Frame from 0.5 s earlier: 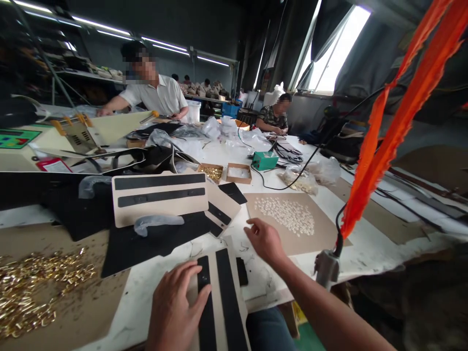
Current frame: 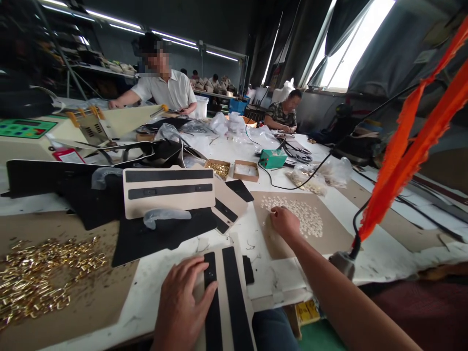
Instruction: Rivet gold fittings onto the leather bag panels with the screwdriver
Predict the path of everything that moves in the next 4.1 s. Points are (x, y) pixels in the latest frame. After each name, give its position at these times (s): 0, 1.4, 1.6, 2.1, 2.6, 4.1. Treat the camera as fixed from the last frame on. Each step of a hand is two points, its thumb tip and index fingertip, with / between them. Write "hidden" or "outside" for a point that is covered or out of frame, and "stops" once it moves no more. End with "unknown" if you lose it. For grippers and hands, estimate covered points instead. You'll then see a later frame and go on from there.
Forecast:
beige and black leather panel with two stripes: (223, 302) outside outside outside outside outside
small pale metal backing plate: hidden hidden (238, 246) (208, 278) (210, 276) (211, 281)
left hand: (212, 281)/(208, 268) (211, 290)/(209, 276) (212, 289)/(210, 275) (214, 290)/(210, 276) (214, 288)/(210, 273) (215, 291)/(213, 279)
right hand: (273, 213)/(271, 212) (272, 220)/(272, 223) (241, 244)/(240, 250) (215, 275)/(214, 280) (215, 275)/(214, 278) unknown

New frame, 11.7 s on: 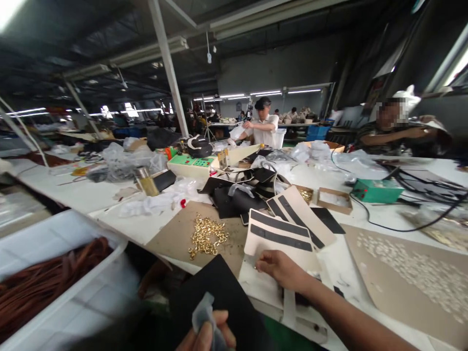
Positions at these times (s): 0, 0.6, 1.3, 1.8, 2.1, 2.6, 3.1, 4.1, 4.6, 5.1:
beige and black leather panel with two stripes: hidden (242, 324) (258, 302) (257, 298) (257, 298) (257, 297) (258, 297) (260, 296) (261, 300) (262, 336)
small gold ring fitting: (256, 267) (293, 254) (296, 267) (297, 278) stops
right hand: (255, 268)/(260, 275) (296, 254)/(296, 260) (300, 283)/(297, 278) (301, 280)/(297, 280) (301, 280)/(299, 281) (303, 279)/(302, 283) (302, 281)/(299, 281) (303, 279)/(300, 280) (305, 275)/(300, 269) outside/(273, 325)

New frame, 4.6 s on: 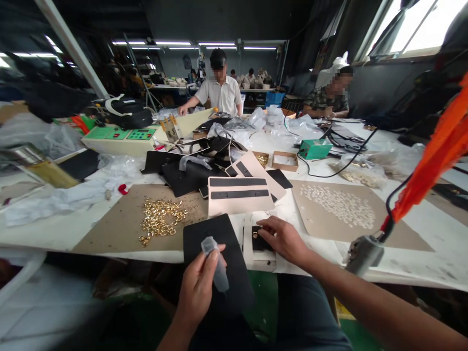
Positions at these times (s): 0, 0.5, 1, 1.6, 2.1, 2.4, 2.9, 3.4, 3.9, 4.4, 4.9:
beige and black leather panel with two stripes: (217, 267) (215, 301) (239, 345) (265, 307) (268, 294) (267, 282) (264, 274) (262, 273) (262, 247) stops
left hand: (217, 252)/(224, 248) outside (244, 277)/(232, 242) (258, 249)/(248, 239) (260, 245)/(254, 241) (254, 234)/(252, 234) (253, 231)/(252, 230) (250, 231)/(246, 220) (256, 229)/(252, 224) stops
right hand: (257, 232)/(254, 229) (238, 310)/(226, 287) (267, 307)/(248, 294) (275, 251)/(263, 250) (263, 243)/(268, 250) (263, 233)/(269, 240) (263, 232)/(267, 237) (262, 231)/(266, 234) (259, 227)/(262, 224) (382, 221)/(376, 224) (355, 221)/(349, 224)

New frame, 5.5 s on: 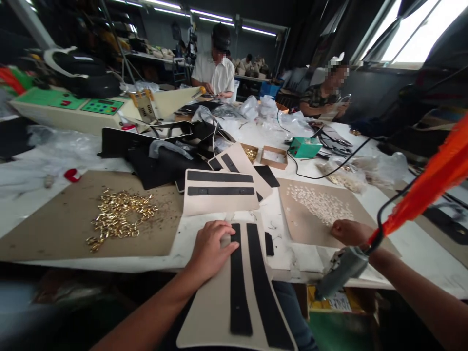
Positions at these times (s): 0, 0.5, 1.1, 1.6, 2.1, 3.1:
beige and black leather panel with two stripes: (240, 288) (241, 287) (240, 293) (239, 290) (231, 277) (236, 291)
gray electric screwdriver: (341, 271) (341, 271) (341, 271) (341, 271) (341, 268) (262, 208)

